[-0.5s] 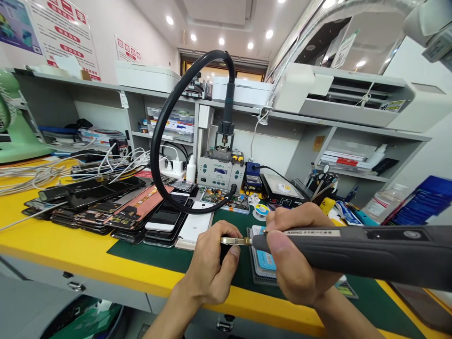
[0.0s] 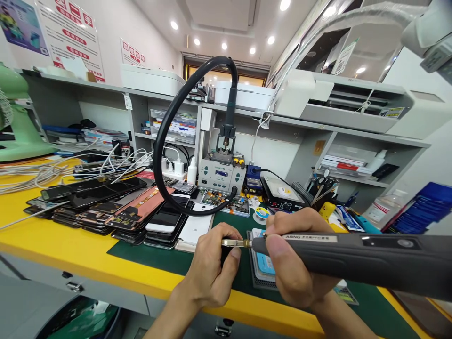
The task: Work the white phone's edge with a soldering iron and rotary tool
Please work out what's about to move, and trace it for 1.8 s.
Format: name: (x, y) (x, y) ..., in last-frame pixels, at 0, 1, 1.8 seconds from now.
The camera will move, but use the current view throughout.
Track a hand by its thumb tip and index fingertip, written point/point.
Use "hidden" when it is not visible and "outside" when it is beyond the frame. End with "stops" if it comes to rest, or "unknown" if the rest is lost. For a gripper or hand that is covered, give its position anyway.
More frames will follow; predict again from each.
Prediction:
white Xiaomi phone: (232, 246) (265, 281) (270, 286)
gray rotary tool pen: (360, 258) (336, 232) (347, 243)
left hand: (235, 248)/(239, 245) (248, 226)/(228, 208) (240, 241)/(230, 230)
right hand: (265, 231)/(270, 238) (269, 208)/(270, 193) (273, 221)/(273, 201)

